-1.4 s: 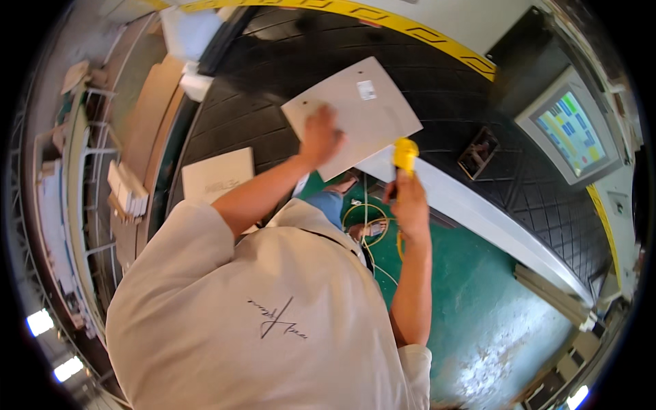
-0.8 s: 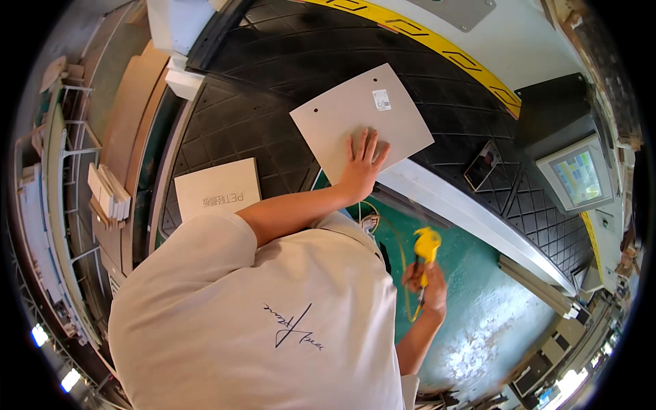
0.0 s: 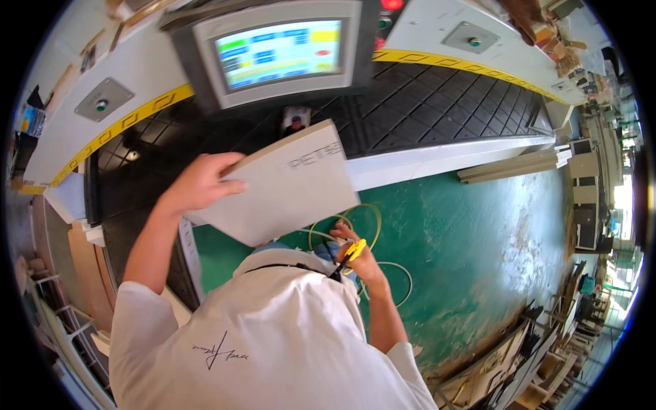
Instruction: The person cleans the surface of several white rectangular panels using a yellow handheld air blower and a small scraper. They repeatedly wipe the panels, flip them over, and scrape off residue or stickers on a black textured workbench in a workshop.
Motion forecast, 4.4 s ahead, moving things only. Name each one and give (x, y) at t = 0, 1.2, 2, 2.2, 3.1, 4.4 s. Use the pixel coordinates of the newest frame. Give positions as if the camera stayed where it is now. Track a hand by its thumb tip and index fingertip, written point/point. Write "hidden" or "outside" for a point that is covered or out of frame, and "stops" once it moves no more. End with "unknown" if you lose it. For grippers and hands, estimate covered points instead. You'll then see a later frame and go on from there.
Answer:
white rectangular panel: (277, 184) (411, 115) (449, 121) (429, 113) stops
white rectangular panel: (153, 302) (153, 302) (153, 302) (153, 302) (164, 277) (164, 263)
yellow air blow gun with hose: (355, 251) (443, 238) (432, 255) (410, 245) (176, 302) (177, 346)
left hand: (244, 187)/(247, 167) (407, 85)/(403, 88) (440, 171)/(442, 149) (338, 205)/(338, 189) (153, 283)/(141, 287) (190, 337)/(201, 343)
right hand: (339, 252)/(339, 225) (431, 240)/(428, 233) (430, 267)/(413, 259) (416, 251)/(391, 247) (198, 293)/(208, 295) (126, 52)/(119, 31)

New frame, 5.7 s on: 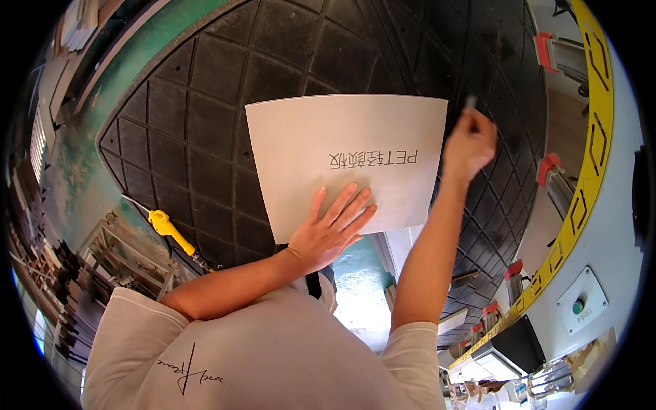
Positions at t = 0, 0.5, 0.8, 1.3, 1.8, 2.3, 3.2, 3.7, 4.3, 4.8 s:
white rectangular panel: (346, 167) (348, 167) (351, 165) (345, 160) (349, 160) (361, 155) (340, 127) (344, 135) (357, 126) (352, 122)
small metal scraper blade: (469, 106) (467, 106) (450, 97) (421, 94) (426, 84) (214, 126) outside (265, 33) (265, 37) (248, 95)
left hand: (355, 237)/(371, 208) (355, 233)/(372, 205) (355, 234)/(373, 205) (354, 229)/(373, 206) (357, 227)/(377, 201) (363, 225)/(376, 199) (371, 213)/(368, 176) (376, 212)/(376, 171) (380, 207)/(383, 170) (383, 219)/(389, 175)
right hand: (468, 112)/(469, 112) (464, 112)/(467, 111) (445, 106)/(449, 104) (420, 97)/(423, 92) (420, 93)/(426, 91) (217, 128)/(220, 122) outside (269, 34)/(268, 27) (265, 37)/(269, 30) (255, 148)/(253, 144)

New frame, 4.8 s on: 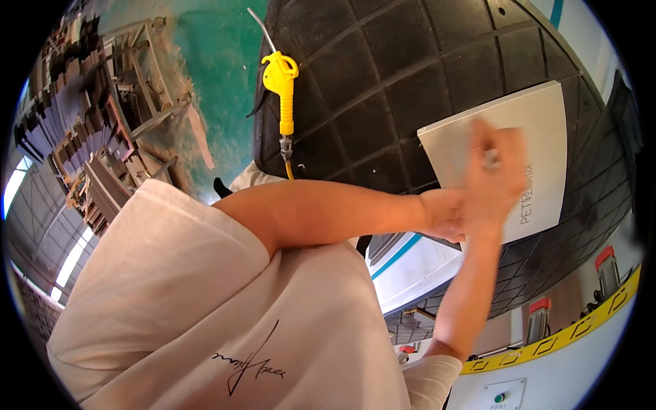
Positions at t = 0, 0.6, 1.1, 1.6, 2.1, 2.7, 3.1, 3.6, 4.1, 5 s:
white rectangular panel: (499, 164) (493, 157) (485, 145) (495, 160) (495, 161) (496, 164) (494, 168) (510, 168) (510, 182) (507, 178)
small metal scraper blade: (509, 91) (444, 105) (547, 155) (553, 214) (516, 223) (498, 226) (538, 225) (521, 230) (505, 233) (499, 231)
left hand: (466, 249)/(497, 227) (468, 231)/(492, 214) (459, 218)/(480, 211) (538, 160)/(558, 161) (542, 159)/(562, 161) (545, 159)/(563, 157) (548, 163)/(564, 161) (560, 163)/(574, 159) (556, 161)/(574, 154) (555, 159)/(567, 149)
right hand: (479, 130)/(479, 124) (454, 116)/(458, 113) (542, 165)/(546, 163) (555, 223)/(558, 219) (517, 236)/(518, 232) (500, 240)/(501, 234) (537, 235)/(539, 230) (427, 265)/(429, 262) (495, 238)/(498, 240) (489, 240)/(496, 236)

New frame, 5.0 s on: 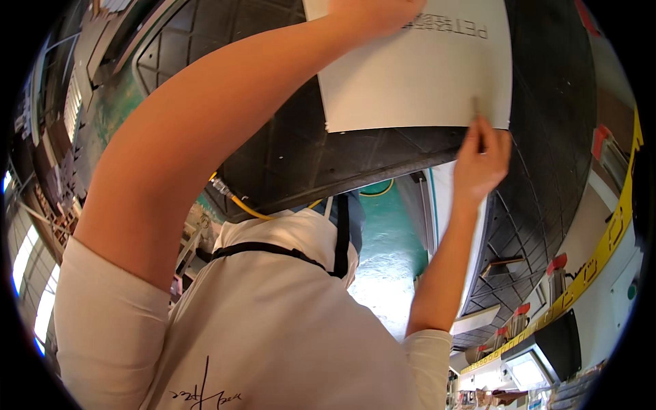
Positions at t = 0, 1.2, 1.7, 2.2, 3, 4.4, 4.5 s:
white rectangular panel: (415, 53) (411, 53) (416, 52) (423, 49) (414, 41) (428, 93) (428, 102)
yellow air blow gun with hose: (213, 177) (213, 177) (213, 177) (213, 177) (213, 177) (411, 297) (423, 298)
small metal scraper blade: (476, 108) (511, 119) (508, 113) (310, 116) (599, 343) hidden hidden
left hand: outside outside outside outside (234, 140)/(254, 125) (392, 158)/(424, 110) (387, 161)/(424, 123)
right hand: (475, 127)/(478, 115) (509, 129)/(510, 130) (507, 122)/(509, 120) (316, 134)/(321, 140) (584, 351)/(587, 350) (397, 328)/(395, 316) (405, 325)/(403, 314)

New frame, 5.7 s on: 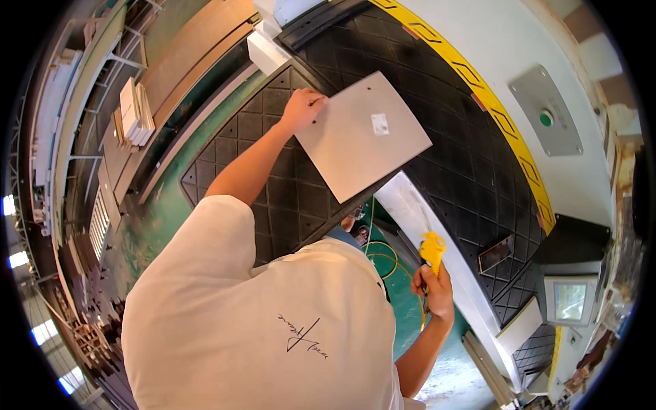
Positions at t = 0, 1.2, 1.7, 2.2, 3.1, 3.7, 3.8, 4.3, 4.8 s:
white rectangular panel: (361, 135) (354, 136) (354, 136) (359, 138) (345, 132) (339, 132) (339, 132) (353, 137) (355, 136)
yellow air blow gun with hose: (433, 252) (394, 179) (271, 149) (309, 177) (318, 169) (289, 89) (311, 74) (330, 83) (325, 94)
small metal scraper blade: hidden hidden hidden (399, 92) (325, 96) (295, 127) (298, 134) (316, 169) (361, 126)
left hand: (322, 98)/(321, 94) (389, 254)/(389, 266) (294, 148)/(305, 146) (324, 177)/(326, 183) (332, 175)/(332, 187) (293, 110)/(281, 123) (309, 102)/(291, 111) (318, 119)/(308, 102) (324, 117)/(310, 116)
right hand: (418, 267)/(413, 261) (403, 209)/(393, 187) (599, 147)/(611, 135) (396, 92)/(397, 90) (327, 102)/(330, 103) (304, 124)/(298, 122) (299, 125)/(294, 123) (334, 167)/(322, 166) (367, 133)/(365, 128)

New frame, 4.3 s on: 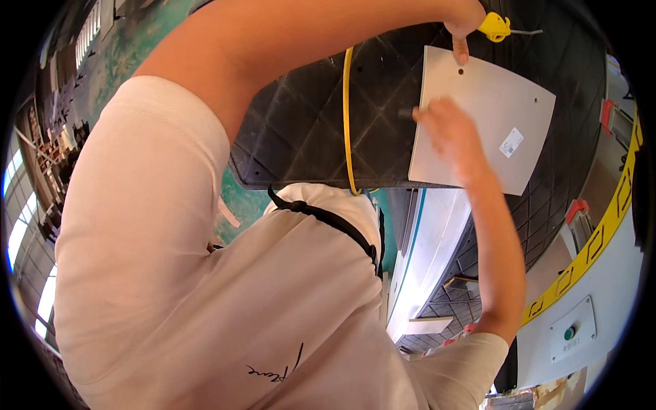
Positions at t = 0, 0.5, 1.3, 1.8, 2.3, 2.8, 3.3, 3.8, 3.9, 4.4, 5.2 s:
white rectangular panel: (479, 125) (480, 126) (485, 123) (482, 125) (478, 123) (477, 120) (476, 117) (483, 120) (483, 118) (487, 130) (499, 157)
yellow air blow gun with hose: (493, 27) (479, 29) (478, 35) (477, 31) (474, 35) hidden hidden hidden hidden (455, 18) (435, 257)
small metal scraper blade: (407, 113) (492, 117) (547, 90) (529, 147) (474, 164) (522, 182) (480, 159) (416, 132) (447, 168) (541, 376) hidden
left hand: (456, 58)/(454, 21) (464, 62)/(444, 38) (468, 68)/(446, 38) (463, 62)/(438, 37) (465, 59)/(439, 34) (460, 50)/(433, 28) (463, 51)/(441, 24) (472, 57)/(453, 31) (473, 57)/(456, 31) (456, 50)/(428, 38) (440, 222)/(419, 206)
right hand: (430, 130)/(418, 117) (490, 132)/(493, 123) (557, 97)/(555, 90) (539, 161)/(537, 151) (476, 178)/(481, 173) (522, 189)/(525, 186) (406, 174)/(406, 168) (431, 153)/(426, 148) (420, 197)/(416, 193) (527, 382)/(531, 383) (426, 271)/(418, 253)

